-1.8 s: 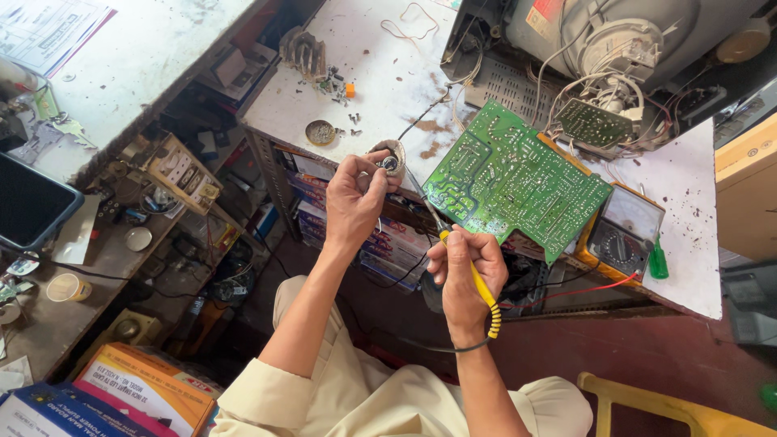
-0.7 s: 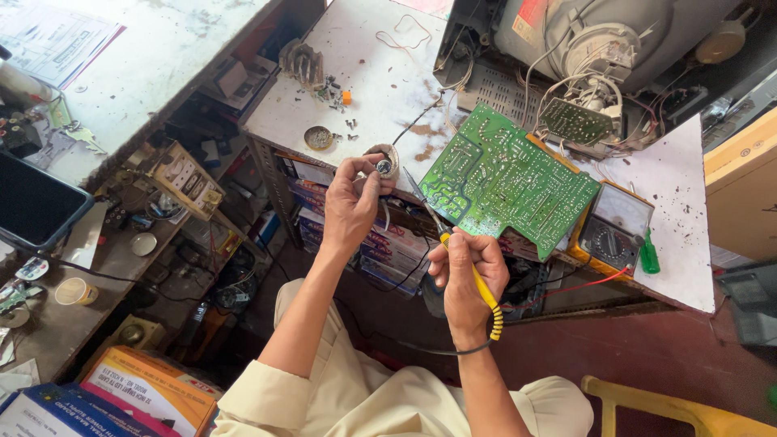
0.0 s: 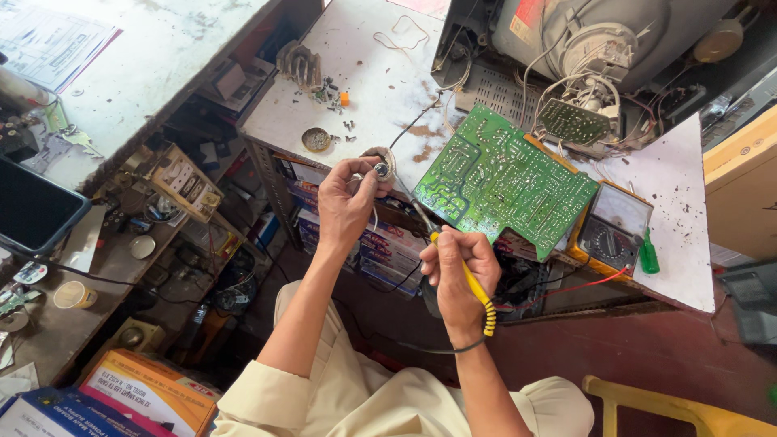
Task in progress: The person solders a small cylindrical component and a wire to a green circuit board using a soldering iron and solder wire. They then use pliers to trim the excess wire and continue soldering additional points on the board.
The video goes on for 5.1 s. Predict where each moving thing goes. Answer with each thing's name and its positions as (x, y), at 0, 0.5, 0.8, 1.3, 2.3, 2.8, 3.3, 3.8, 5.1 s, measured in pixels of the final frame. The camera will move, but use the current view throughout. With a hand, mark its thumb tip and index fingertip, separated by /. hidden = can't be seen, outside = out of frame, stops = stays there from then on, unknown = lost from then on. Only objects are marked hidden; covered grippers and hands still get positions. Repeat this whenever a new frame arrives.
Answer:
yellow soldering iron: (454, 255) (441, 246) (440, 245) (437, 244) (435, 242) (436, 242) (435, 241) (434, 242) (431, 248)
right hand: (447, 236)/(444, 236) (432, 226)/(429, 229) (432, 226)/(429, 230) (424, 227)/(424, 227) (422, 227)/(423, 226) (422, 224)/(424, 226) (423, 224)/(424, 225) (423, 225)/(423, 227) (420, 232)/(421, 231)

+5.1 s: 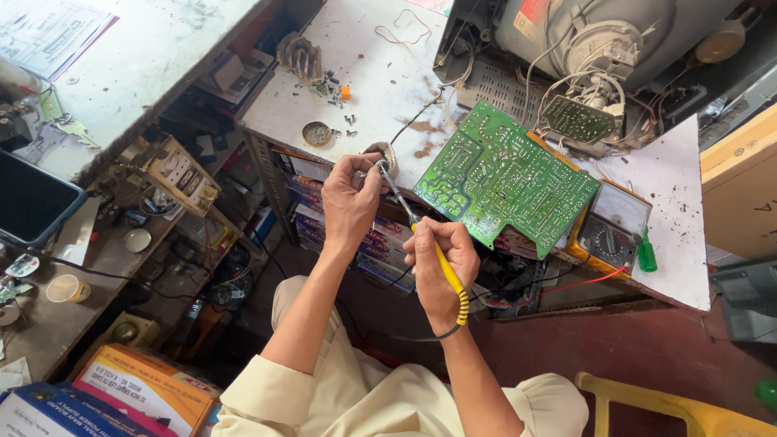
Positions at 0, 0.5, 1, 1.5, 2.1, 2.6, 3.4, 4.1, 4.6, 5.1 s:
yellow soldering iron: (432, 244) (450, 247) (464, 257) (489, 263) (502, 259) (350, 212) (272, 96) (272, 111) stops
cream cylindrical component: (381, 163) (381, 164) (381, 162) (393, 142) (416, 135) stops
thin grey wire: hidden hidden hidden (379, 197) (385, 176) (390, 158) stops
left hand: (376, 167)/(376, 165) (376, 166)/(375, 169) (375, 164)/(375, 166) (383, 133)/(382, 136) (402, 125)/(403, 109) (332, 205)/(347, 209) (268, 115)/(267, 96) (362, 296)/(365, 287) (365, 289)/(369, 281) (409, 202)/(403, 189)
right hand: (422, 228)/(422, 227) (443, 227)/(443, 227) (456, 235)/(455, 233) (478, 242)/(476, 237) (494, 246)/(493, 234) (356, 222)/(355, 194) (423, 259)/(420, 254) (438, 207)/(437, 200) (433, 197)/(438, 189) (451, 273)/(450, 267)

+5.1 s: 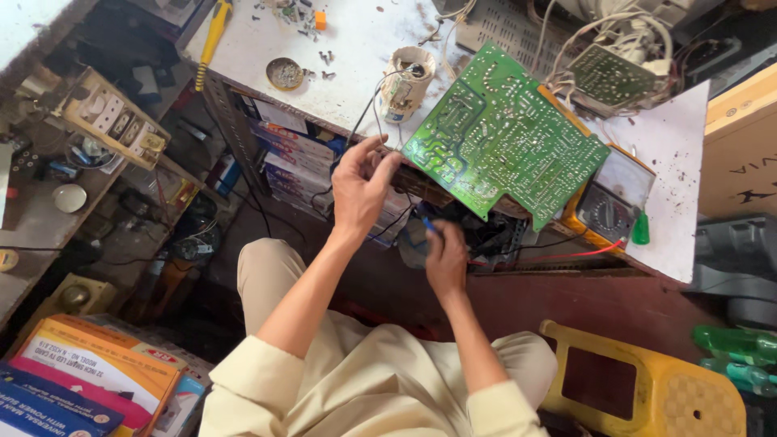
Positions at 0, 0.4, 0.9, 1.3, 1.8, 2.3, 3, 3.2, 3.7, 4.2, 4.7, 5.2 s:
blue-handled pliers: (427, 223) (436, 259) (439, 229) (430, 179) (434, 201) (406, 223) (400, 243) (416, 255) (399, 276) (418, 245) (418, 221) (416, 221)
thin grey wire: (375, 107) (350, 87) (371, 104) (375, 100) (381, 106) (384, 112) (381, 111) (381, 109) (378, 108) (381, 113) stops
left hand: (395, 156)/(387, 141) (352, 119)/(360, 127) (371, 105)/(377, 118) (380, 104)/(387, 116) (398, 147)/(403, 152) (400, 148)/(403, 160) (394, 150)/(397, 157) (390, 151)/(391, 158) (388, 152)/(390, 156) (392, 156)/(390, 162) (399, 158)/(399, 164) (400, 158)/(400, 164)
right hand: (434, 232)/(434, 226) (453, 276)/(431, 249) (431, 222)/(426, 217) (401, 166)/(400, 174) (420, 189)/(411, 187) (410, 209)/(395, 210) (428, 221)/(407, 222) (443, 216)/(418, 237) (408, 257)/(385, 247) (402, 241)/(399, 237) (396, 214)/(396, 224) (396, 214)/(395, 220)

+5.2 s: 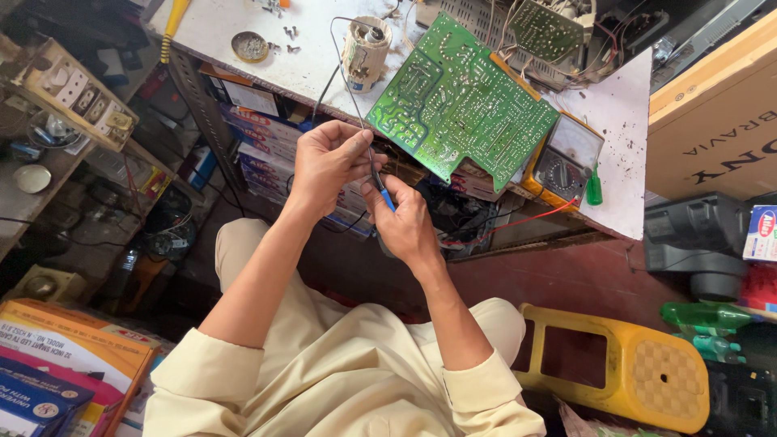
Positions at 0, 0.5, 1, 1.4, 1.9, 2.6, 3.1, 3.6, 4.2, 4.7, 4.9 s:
blue-handled pliers: (384, 192) (385, 192) (385, 193) (385, 192) (385, 191) (386, 191) (386, 191) (385, 190) (411, 184) (396, 155) (409, 137)
left hand: (366, 131)/(366, 138) (368, 132)/(369, 139) (370, 134)/(370, 141) (370, 135)/(369, 142) (370, 135)/(369, 142) (371, 137)/(369, 144) (372, 139)/(369, 146) (371, 139)/(368, 146) (360, 134)/(360, 138) (358, 142)/(347, 107) (355, 143)/(372, 118)
right hand: (364, 185)/(364, 193) (365, 185)/(367, 193) (365, 185)/(368, 193) (365, 185)/(367, 192) (364, 185)/(367, 190) (364, 185)/(369, 193) (363, 184)/(369, 192) (363, 182)/(368, 188) (386, 172)/(384, 175) (376, 147)/(372, 145) (387, 135)/(382, 131)

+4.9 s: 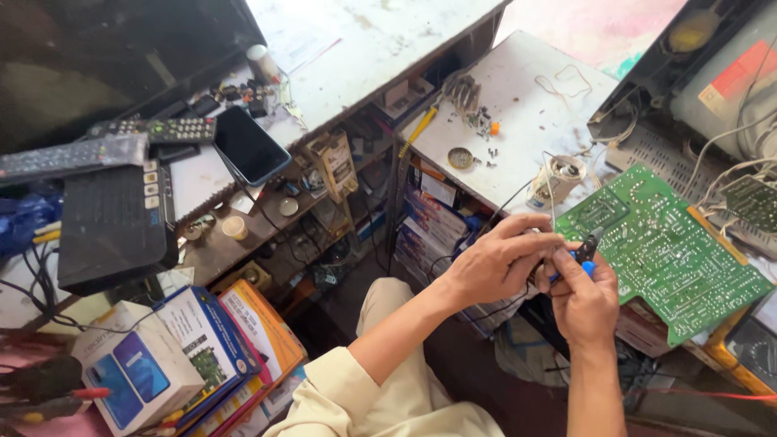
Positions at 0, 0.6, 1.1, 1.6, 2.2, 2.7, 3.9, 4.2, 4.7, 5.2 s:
blue-handled pliers: (584, 262) (582, 252) (605, 246) (588, 264) (580, 258) (579, 257) (604, 270) (604, 267) (580, 255) (576, 256)
thin grey wire: (551, 200) (540, 191) (537, 181) (535, 172) (534, 176) (532, 175) (513, 169) (517, 174) (523, 175) (523, 176)
left hand: (535, 254)/(558, 239) (545, 234)/(546, 232) (551, 237)/(557, 216) (566, 227)/(567, 224) (559, 228)/(563, 230) (556, 228)/(560, 228) (534, 209)/(544, 203) (554, 218)/(555, 209) (555, 233)/(571, 225) (553, 232)/(569, 229)
right hand: (561, 255)/(557, 249) (558, 250)/(554, 244) (576, 240)/(568, 241) (552, 250)/(555, 258) (548, 241)/(543, 246) (548, 240)/(538, 244) (589, 251)/(577, 260) (578, 247)/(570, 258) (555, 243)/(556, 252) (550, 244)/(550, 261)

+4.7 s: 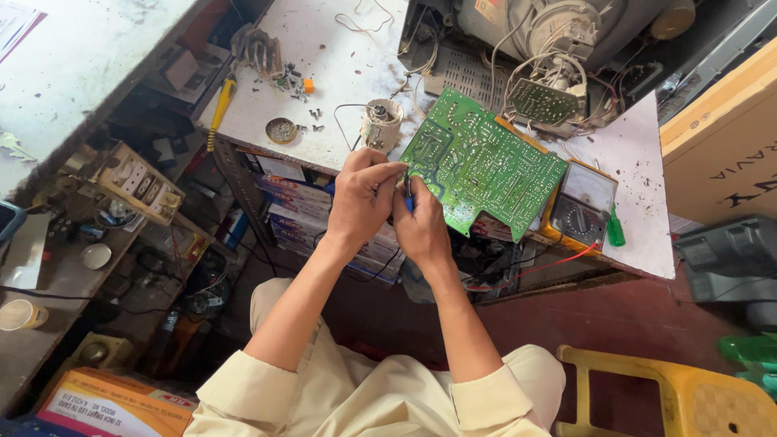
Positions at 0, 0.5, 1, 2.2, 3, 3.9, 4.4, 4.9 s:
yellow soldering iron: (225, 101) (225, 101) (225, 101) (225, 101) (225, 101) (225, 101) (228, 105) (362, 229)
blue-handled pliers: (409, 198) (408, 199) (408, 197) (450, 206) (645, 228) (605, 229) stops
thin grey wire: (340, 129) (340, 129) (341, 128) (336, 131) (324, 124) (331, 102) (341, 87) (335, 93)
left hand: (391, 178)/(402, 165) (389, 177)/(402, 169) (387, 178)/(404, 167) (381, 169)/(389, 159) (264, 135)/(266, 139) (292, 115)/(287, 110) (306, 113)/(301, 106) (282, 123)/(284, 120)
right hand: (396, 187)/(401, 195) (393, 189)/(400, 204) (393, 189)/(394, 200) (438, 193)/(432, 201) (649, 212)/(671, 211) (282, 213)/(262, 185) (233, 141)/(225, 121) (371, 235)/(382, 233)

